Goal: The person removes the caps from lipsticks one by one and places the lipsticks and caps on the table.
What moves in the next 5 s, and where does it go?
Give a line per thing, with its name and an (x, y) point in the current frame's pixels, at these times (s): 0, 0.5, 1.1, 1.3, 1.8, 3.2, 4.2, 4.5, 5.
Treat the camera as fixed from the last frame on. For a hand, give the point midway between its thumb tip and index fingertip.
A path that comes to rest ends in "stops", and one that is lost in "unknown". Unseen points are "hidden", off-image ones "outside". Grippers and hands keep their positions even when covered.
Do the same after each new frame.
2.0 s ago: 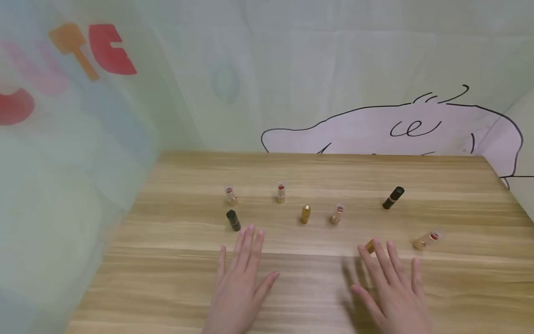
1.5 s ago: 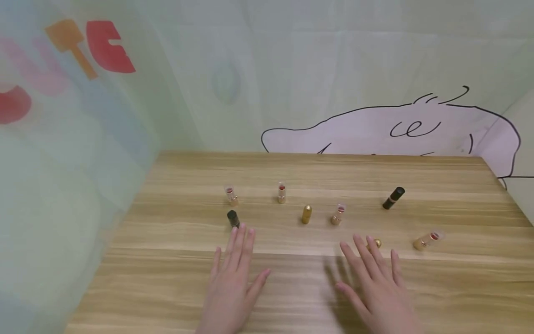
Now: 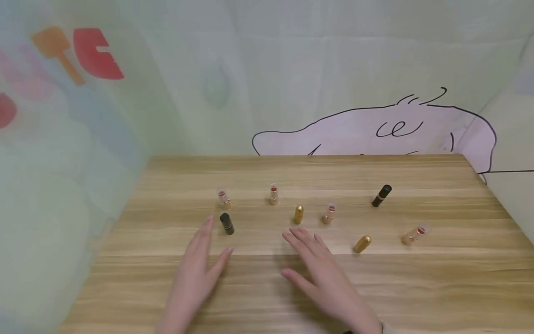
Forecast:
right hand: (272, 250) (255, 236) (233, 224) (226, 221) (213, 217) (211, 222) (211, 225) stops

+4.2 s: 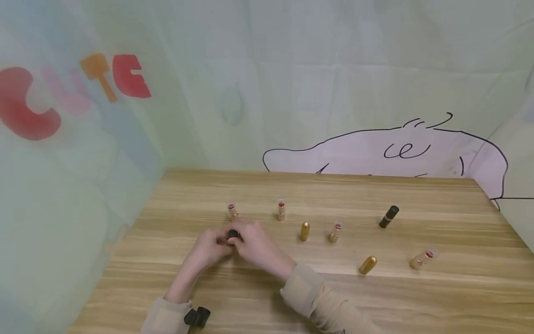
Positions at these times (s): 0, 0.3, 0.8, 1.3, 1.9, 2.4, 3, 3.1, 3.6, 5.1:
black lipstick base: hidden hidden (233, 244) (234, 246) (235, 247) (235, 248) (235, 249) (235, 249) (226, 242) (222, 243)
black lipstick cap: (233, 234) (233, 234) (233, 233) (234, 234) (235, 235) (235, 235) (237, 228) (236, 228) (243, 225) (243, 241)
right hand: (219, 235) (219, 235) (218, 235) (219, 237) (220, 237) (220, 237) (221, 227) (220, 227) (226, 222) (230, 243)

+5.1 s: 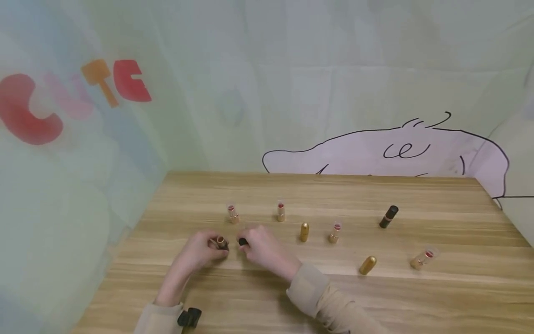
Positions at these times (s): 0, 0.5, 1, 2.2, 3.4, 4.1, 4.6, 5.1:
left hand: (218, 248) (219, 250) (220, 249) (223, 249) (210, 219) (217, 213) (222, 215) (224, 219)
right hand: (230, 245) (233, 249) (234, 250) (234, 246) (238, 229) (225, 208) (219, 205) (216, 208)

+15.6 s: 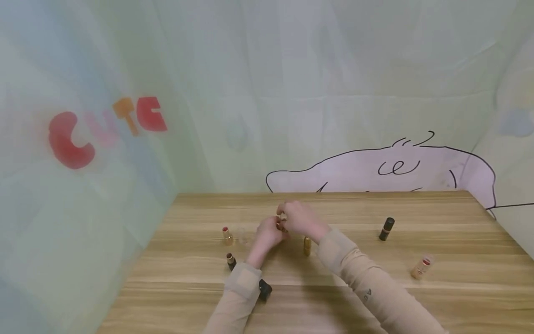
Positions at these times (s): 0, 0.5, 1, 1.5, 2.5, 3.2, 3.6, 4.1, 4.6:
clear lipstick cap: (282, 218) (282, 219) (283, 218) (282, 217) (283, 212) (295, 206) (299, 212) (296, 222) (296, 225)
right hand: (270, 218) (271, 220) (272, 219) (271, 217) (270, 211) (279, 206) (284, 212) (283, 221) (285, 222)

